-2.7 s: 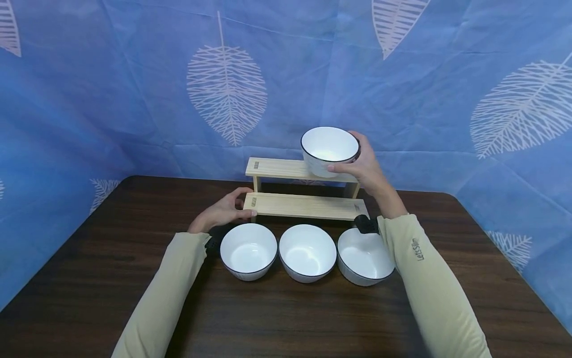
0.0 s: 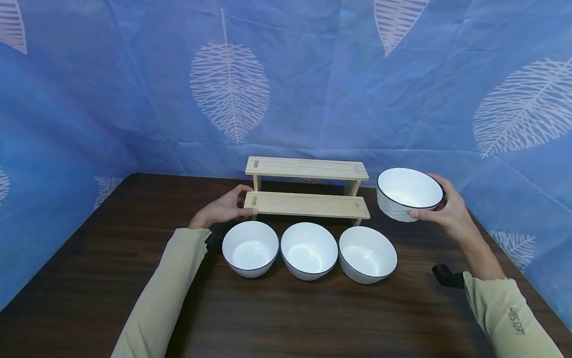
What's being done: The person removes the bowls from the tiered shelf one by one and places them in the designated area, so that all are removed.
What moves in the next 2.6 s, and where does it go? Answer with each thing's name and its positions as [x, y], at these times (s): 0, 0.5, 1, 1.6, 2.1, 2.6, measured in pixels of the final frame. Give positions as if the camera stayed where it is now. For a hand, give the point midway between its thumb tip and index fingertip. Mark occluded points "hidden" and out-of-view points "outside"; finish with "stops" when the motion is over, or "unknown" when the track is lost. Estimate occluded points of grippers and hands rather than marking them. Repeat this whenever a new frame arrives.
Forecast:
white bowl with dark rim: [408, 194] [414, 206] [416, 215] [417, 224] [417, 233] [420, 240]
right hand: [427, 190] [431, 202] [432, 212] [435, 220] [436, 229] [438, 235]

